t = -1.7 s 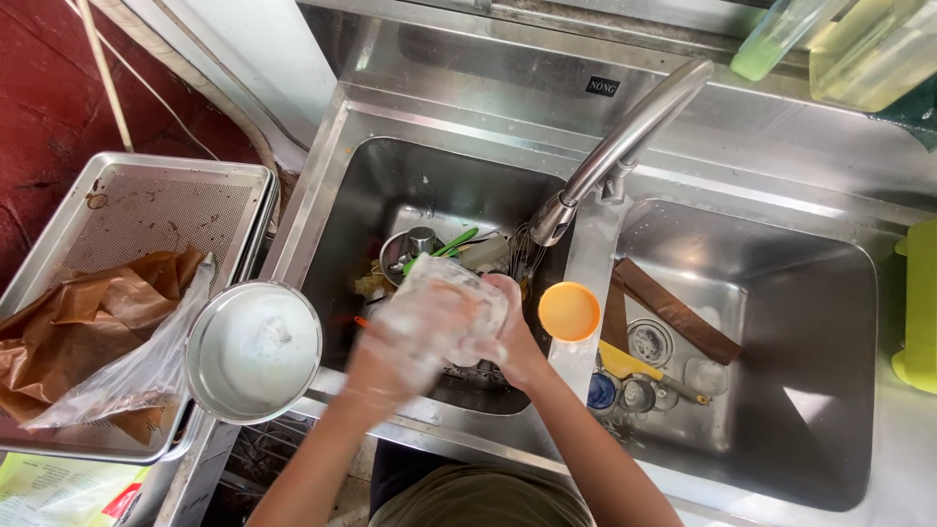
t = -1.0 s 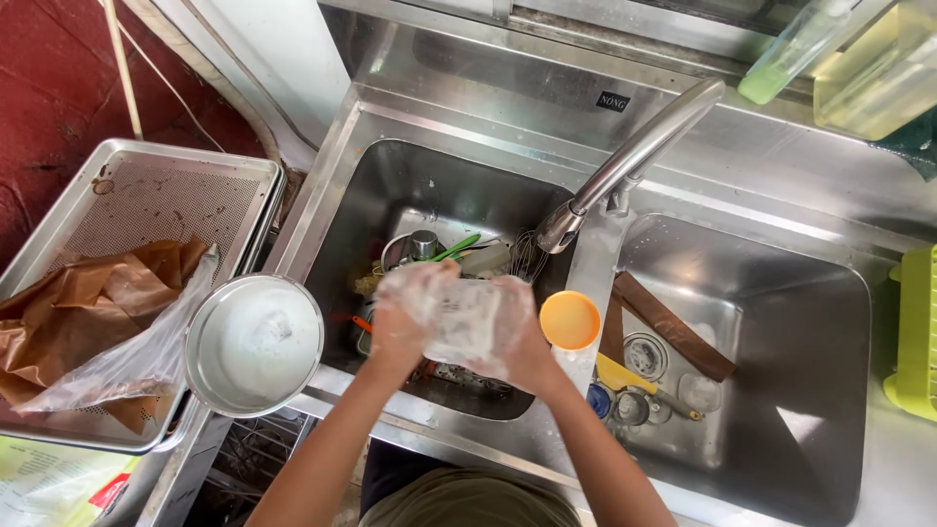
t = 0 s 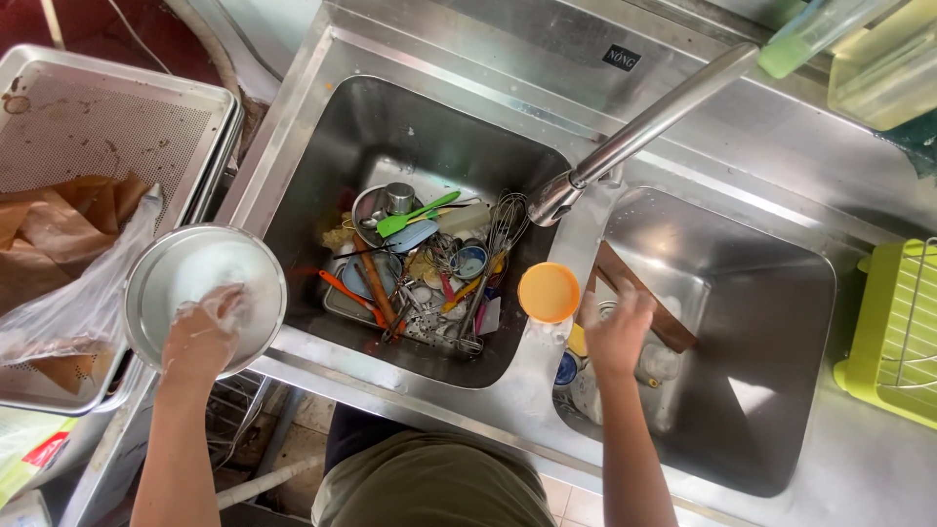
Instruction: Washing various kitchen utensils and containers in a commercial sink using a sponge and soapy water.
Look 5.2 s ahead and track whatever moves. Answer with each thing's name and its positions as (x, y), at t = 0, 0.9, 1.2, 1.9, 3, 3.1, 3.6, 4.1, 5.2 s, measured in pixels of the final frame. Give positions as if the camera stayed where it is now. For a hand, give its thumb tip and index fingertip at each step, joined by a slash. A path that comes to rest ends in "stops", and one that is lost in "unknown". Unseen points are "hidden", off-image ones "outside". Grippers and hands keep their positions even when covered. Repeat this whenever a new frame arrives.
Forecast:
orange soapy sponge: (227, 306) (468, 264) (432, 280) (461, 300) (219, 300) (202, 306) (230, 318) (192, 317) (431, 251)
clear plastic jar: (615, 316) (608, 381) stops
round orange lid: (549, 293) (493, 283) (474, 280) (475, 318) (551, 415) (556, 405) hidden hidden hidden
round blue and white cap: (468, 262) (468, 262) (468, 262) (468, 262) (468, 262) (468, 262) (468, 262) (467, 262) (459, 286)
left hand: (240, 310)/(224, 298) (493, 292)/(500, 251) (447, 271)/(433, 276) (470, 310)/(464, 292) (225, 312)/(216, 306) (209, 324)/(192, 323) (233, 343)/(231, 306) (201, 315)/(192, 311) (455, 274)/(446, 243)
right hand: (585, 301)/(616, 279) (507, 268)/(458, 256) (491, 276)/(469, 267) (491, 293)/(456, 269) (558, 412)/(542, 402) (569, 410)/(558, 410) (471, 283)/(470, 273) (477, 279)/(474, 277) (490, 252)/(441, 232)

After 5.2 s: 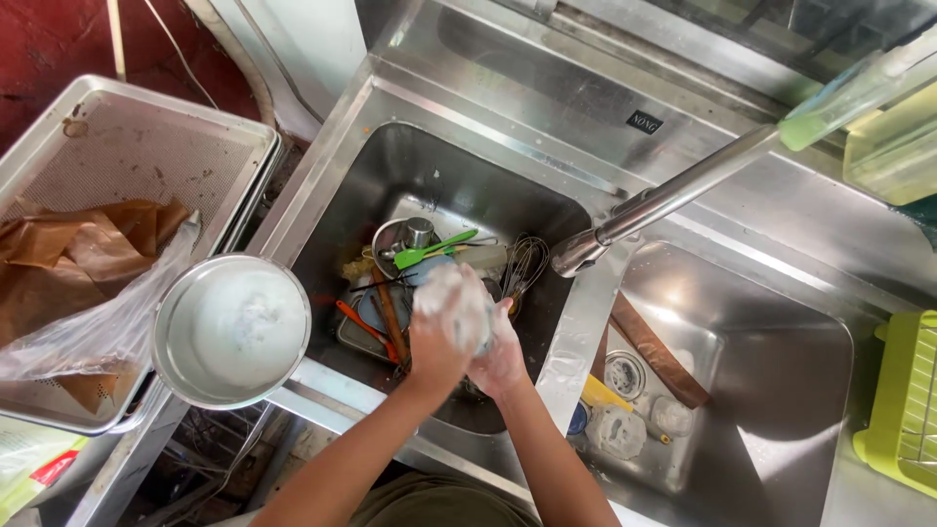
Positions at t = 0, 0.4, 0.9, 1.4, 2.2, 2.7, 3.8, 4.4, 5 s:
orange soapy sponge: (458, 293) (471, 308) (453, 297) (451, 301) (445, 304) (462, 323) (450, 323) (454, 326) (453, 305)
round blue and white cap: (482, 328) (498, 330) (485, 326) (485, 331) (450, 348) (471, 343) (465, 307) (468, 336) (468, 323)
left hand: (480, 317)/(474, 286) (499, 321)/(499, 299) (468, 309)/(475, 284) (463, 305)/(465, 290) (451, 333)/(455, 316) (449, 343)/(451, 319) (461, 313)/(451, 309) (452, 334)/(442, 320) (449, 314)/(445, 303)
right hand: (515, 297)/(467, 273) (503, 316)/(469, 302) (525, 306)/(472, 281) (486, 311)/(478, 295) (466, 335)/(467, 315) (489, 331)/(475, 308) (483, 303)/(488, 287) (488, 329)/(472, 304) (481, 317)/(475, 299)

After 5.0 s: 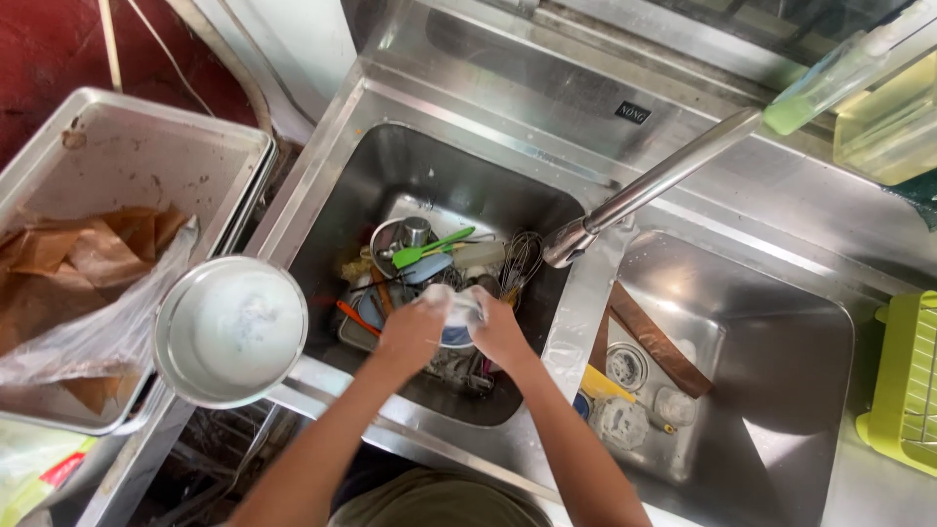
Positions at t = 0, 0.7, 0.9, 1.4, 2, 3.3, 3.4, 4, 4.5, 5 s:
orange soapy sponge: (444, 303) (445, 293) (450, 317) (452, 320) (312, 308) (239, 335) (228, 329) (247, 322) (414, 247) (410, 247)
round blue and white cap: (458, 321) (463, 312) (460, 294) (473, 322) (595, 406) hidden hidden hidden hidden hidden
wooden rolling pin: (385, 299) (385, 299) (385, 299) (385, 299) (385, 299) (385, 299) (378, 301) (362, 296) (374, 294) (432, 302)
left hand: (439, 312)/(435, 301) (447, 307)/(445, 294) (468, 314)/(452, 305) (465, 320)/(451, 311) (305, 329)/(295, 323) (243, 355)/(225, 322) (236, 343)/(225, 314) (269, 332)/(244, 289) (435, 254)/(387, 243) (443, 254)/(434, 249)
right hand: (471, 313)/(465, 296) (477, 293)/(464, 276) (475, 284)/(469, 272) (500, 323)/(486, 293) (619, 411)/(622, 393) (410, 345)/(418, 338) (405, 347)/(407, 350) (399, 331)/(403, 342) (434, 355)/(450, 338) (458, 346)/(470, 372)

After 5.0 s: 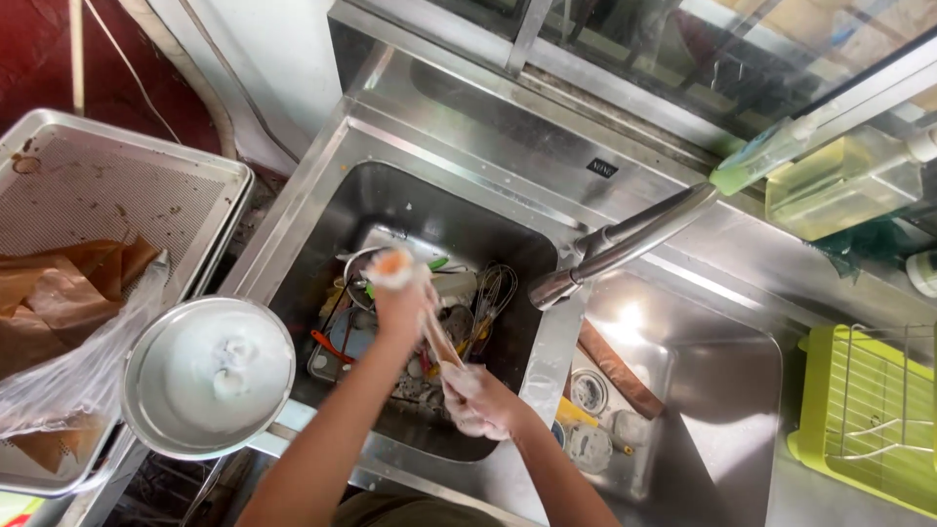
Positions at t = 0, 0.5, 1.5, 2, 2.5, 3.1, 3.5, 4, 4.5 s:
orange soapy sponge: (391, 266) (431, 324) (378, 261) (396, 257) (355, 269) (280, 297) (241, 359) (220, 350) (251, 367)
wooden rolling pin: (436, 334) (459, 287) (454, 318) (444, 323) (584, 368) hidden hidden hidden hidden
blue-gray plastic lid: (353, 334) (353, 334) (353, 334) (353, 334) (353, 334) (353, 334) (353, 334) (382, 334) (403, 331)
left hand: (425, 273)/(415, 268) (435, 334)/(427, 316) (393, 262)/(391, 252) (407, 254)/(408, 275) (365, 262)/(366, 270) (290, 296)/(285, 307) (242, 377)/(212, 364) (229, 371)/(205, 336) (253, 393)/(236, 364)
right hand: (444, 366)/(456, 392) (466, 334)/(471, 321) (465, 382)/(462, 350) (459, 371)/(445, 350) (588, 424)/(579, 399) (566, 458)/(567, 456) (520, 399)/(523, 398) (397, 349)/(394, 349) (414, 320)/(418, 312)

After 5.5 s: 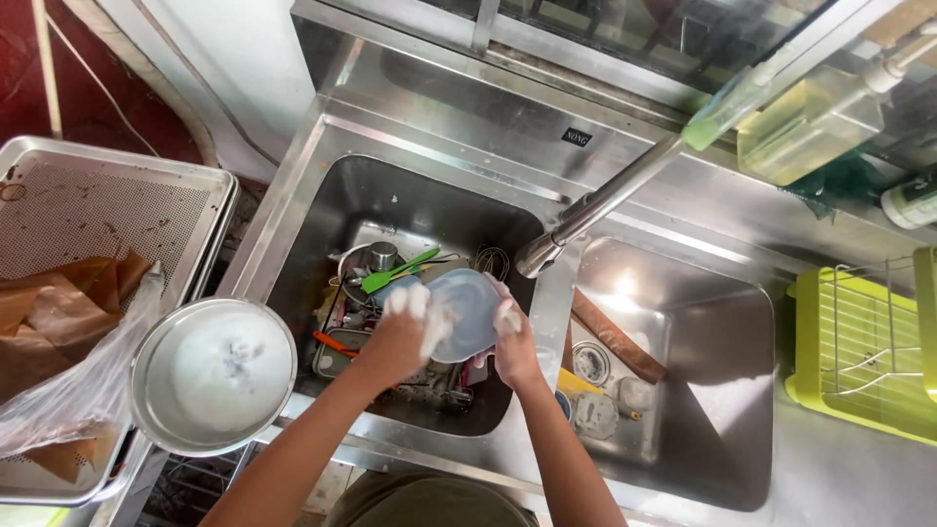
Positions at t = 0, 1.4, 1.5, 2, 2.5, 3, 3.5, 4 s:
orange soapy sponge: (426, 316) (401, 320) (391, 307) (433, 288) (416, 290) (420, 322) (307, 323) (232, 358)
blue-gray plastic lid: (461, 315) (437, 340) (431, 332) (447, 339) (453, 307) (549, 327) (604, 394) (641, 439)
left hand: (441, 329)/(444, 312) (436, 343)/(429, 305) (428, 317)/(417, 290) (440, 292)/(449, 275) (424, 307)/(433, 279) (417, 335)/(444, 310) (300, 328)/(311, 302) (267, 385)/(236, 360)
right hand: (507, 296)/(485, 277) (451, 333)/(456, 309) (451, 342)/(444, 315) (437, 361)/(431, 321) (470, 303)/(452, 285) (554, 326)/(557, 322) (613, 432)/(604, 423) (533, 386)/(537, 381)

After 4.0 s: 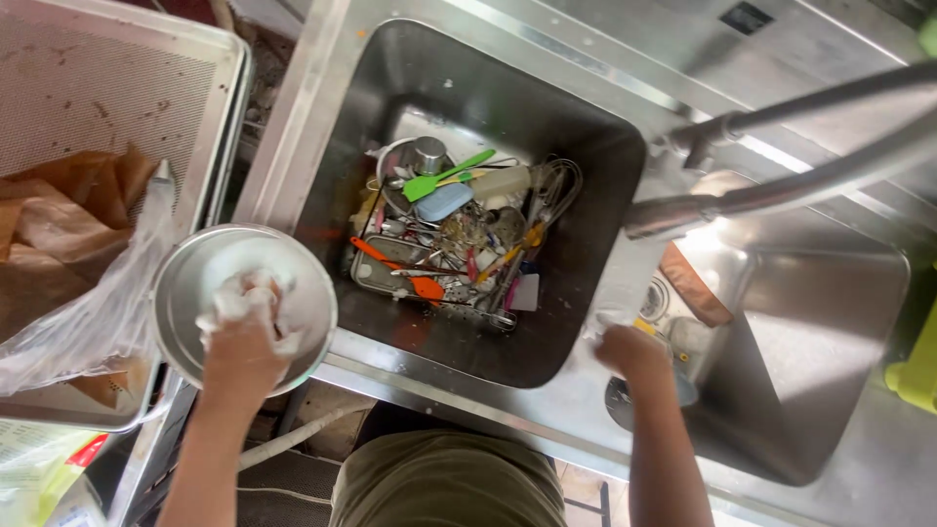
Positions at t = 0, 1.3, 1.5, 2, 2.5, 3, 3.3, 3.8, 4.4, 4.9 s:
orange soapy sponge: (261, 300) (326, 322) (490, 305) (482, 241) (487, 296) (497, 303) (478, 231) (533, 279) (446, 238) (453, 283)
clear rectangular container lid: (394, 269) (461, 264) (471, 289) (533, 306) (528, 290) (536, 274) (510, 291) (498, 284) (532, 268) (499, 252)
left hand: (300, 334)/(265, 301) (353, 318)/(348, 287) (495, 322)/(509, 300) (495, 256)/(496, 227) (493, 308)/(508, 292) (489, 319)/(516, 300) (495, 253)/(491, 246) (547, 302)/(567, 281) (468, 234)/(464, 205) (475, 289)/(472, 282)
right hand: (583, 354)/(586, 348) (497, 297)/(503, 246) (503, 329)/(496, 272) (549, 342)/(542, 287) (577, 286)/(544, 267) (580, 274)/(565, 248) (528, 321)/(522, 265) (529, 303)/(520, 283) (584, 272)/(580, 272) (526, 262)/(569, 230)

